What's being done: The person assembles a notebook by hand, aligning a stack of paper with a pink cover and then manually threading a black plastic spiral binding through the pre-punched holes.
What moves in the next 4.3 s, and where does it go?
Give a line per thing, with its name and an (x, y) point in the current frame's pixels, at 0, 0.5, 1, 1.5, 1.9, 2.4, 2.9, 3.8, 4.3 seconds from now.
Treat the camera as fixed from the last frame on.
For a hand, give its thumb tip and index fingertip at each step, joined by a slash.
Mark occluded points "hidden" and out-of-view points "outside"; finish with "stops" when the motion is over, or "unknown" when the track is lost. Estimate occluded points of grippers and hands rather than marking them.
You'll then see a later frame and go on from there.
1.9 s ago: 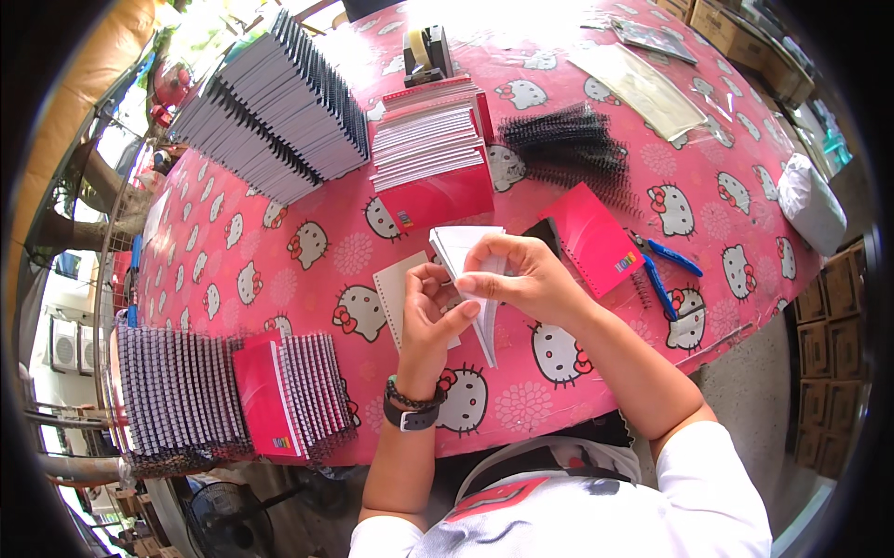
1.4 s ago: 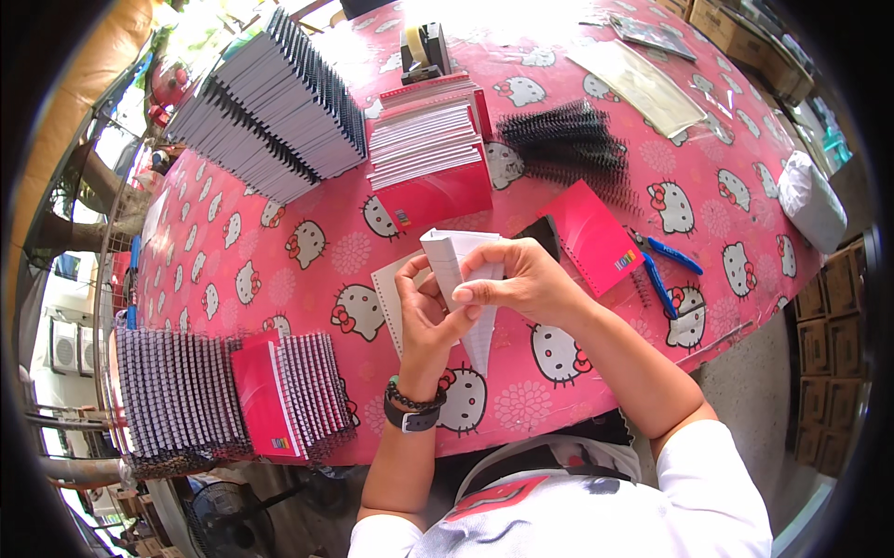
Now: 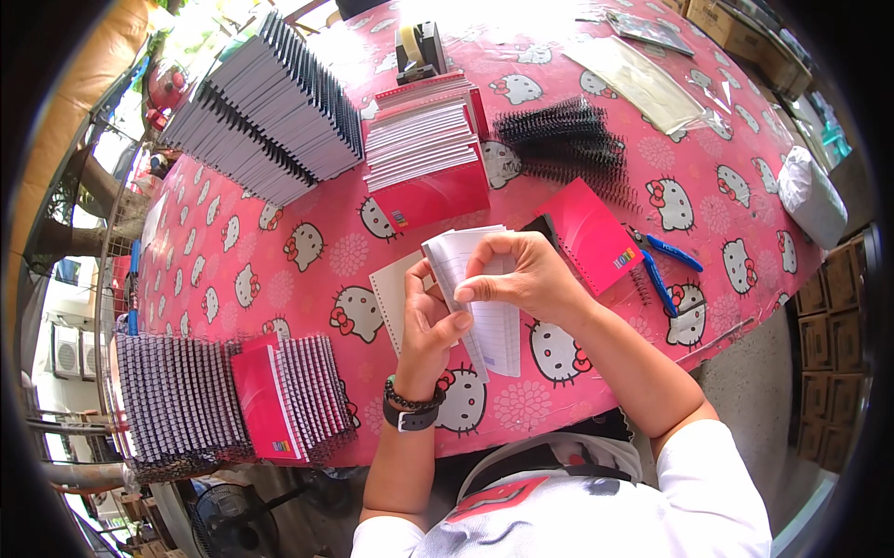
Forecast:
left hand: (465, 311)/(435, 255) (449, 308)/(452, 263) (449, 306)/(452, 263) (452, 304)/(453, 263) (443, 304)/(451, 261) (477, 305)/(437, 255) (473, 306)/(440, 257) (466, 307)/(438, 256) (454, 307)/(442, 259)

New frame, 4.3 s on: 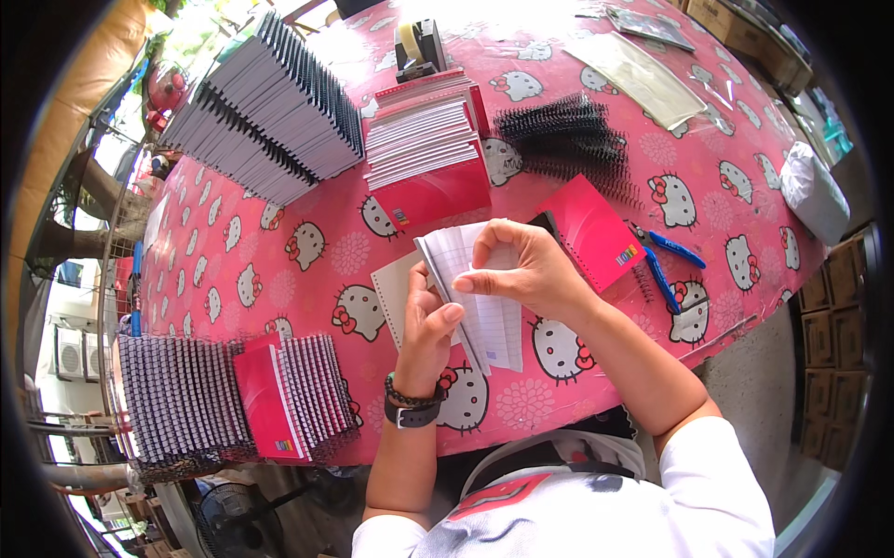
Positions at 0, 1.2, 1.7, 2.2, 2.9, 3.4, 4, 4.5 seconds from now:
left hand: (456, 305)/(444, 257) (484, 307)/(437, 252) (481, 309)/(439, 251) (478, 307)/(435, 250) (458, 306)/(442, 253) (475, 304)/(440, 252) stops

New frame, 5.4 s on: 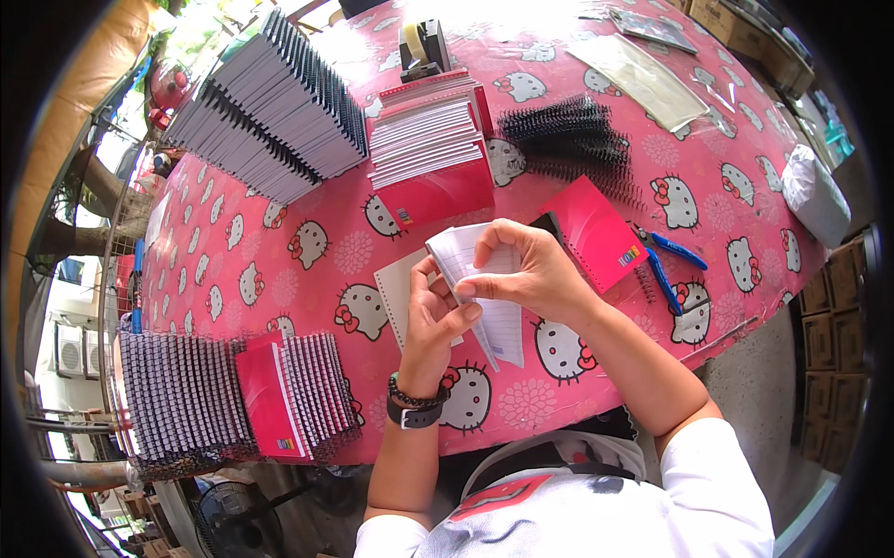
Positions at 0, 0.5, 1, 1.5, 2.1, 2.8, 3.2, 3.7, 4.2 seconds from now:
right hand: (460, 290)/(483, 268) (488, 258)/(475, 241) (460, 300)/(484, 269) (459, 296)/(484, 266) (458, 295)/(483, 265) (458, 293)/(484, 266) (459, 292)/(483, 264) (473, 266)/(478, 250) (459, 297)/(482, 266)

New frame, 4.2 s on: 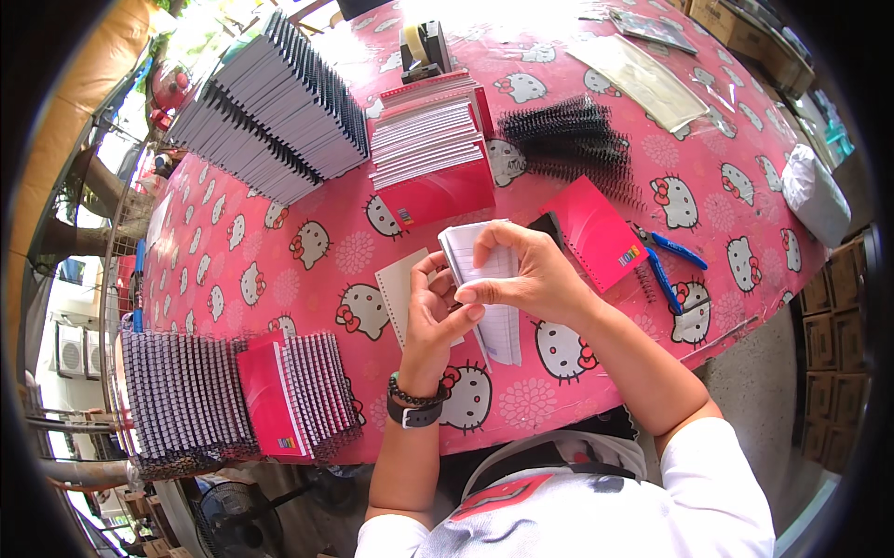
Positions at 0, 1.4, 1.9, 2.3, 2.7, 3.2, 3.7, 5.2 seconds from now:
right hand: (460, 297)/(483, 265) (462, 290)/(485, 263) (460, 291)/(486, 265) (460, 292)/(485, 265) (460, 292)/(485, 263) (490, 261)/(472, 228) (460, 297)/(485, 266) (458, 291)/(489, 265)

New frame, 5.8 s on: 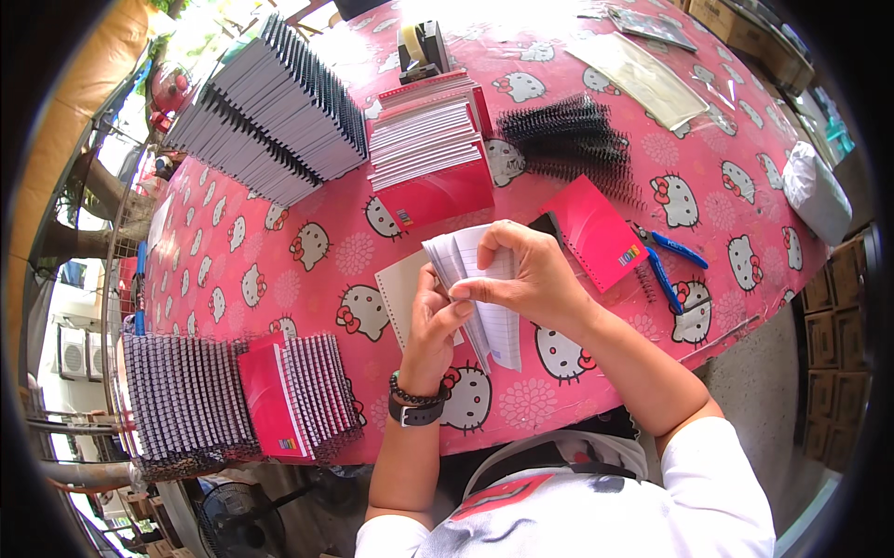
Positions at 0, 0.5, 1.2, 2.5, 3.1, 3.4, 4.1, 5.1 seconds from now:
right hand: (455, 294)/(487, 265) (457, 294)/(488, 265) (457, 291)/(489, 264) (458, 291)/(488, 265) (487, 270)/(468, 236) (478, 269)/(466, 246) (460, 292)/(480, 276) (459, 294)/(492, 271)

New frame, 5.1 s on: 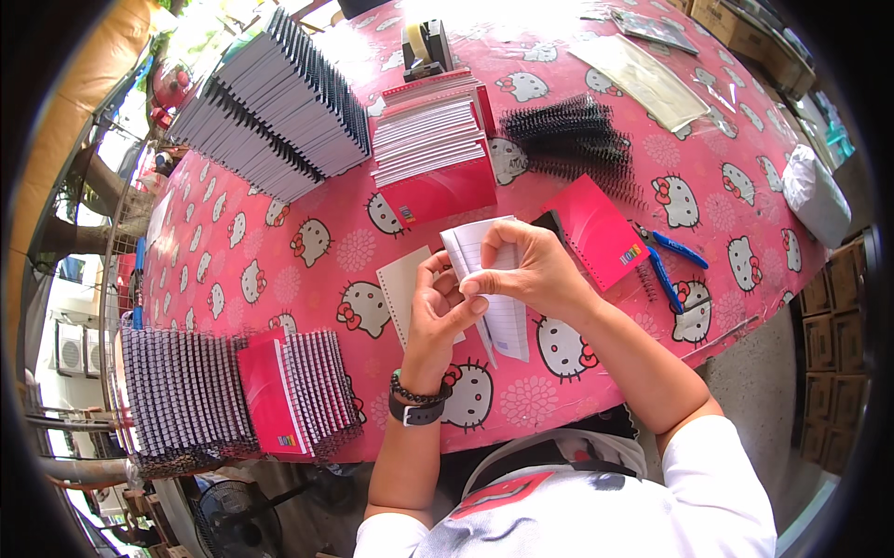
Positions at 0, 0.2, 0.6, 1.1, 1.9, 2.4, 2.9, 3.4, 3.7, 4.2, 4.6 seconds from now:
left hand: (483, 297)/(452, 251) (482, 298)/(451, 252) (481, 299)/(452, 251) (476, 299)/(453, 253) (462, 299)/(458, 254) (463, 298)/(458, 254) (460, 299)/(459, 251) (453, 299)/(462, 252) (444, 298)/(460, 254) (468, 298)/(458, 251) (466, 299)/(460, 254)

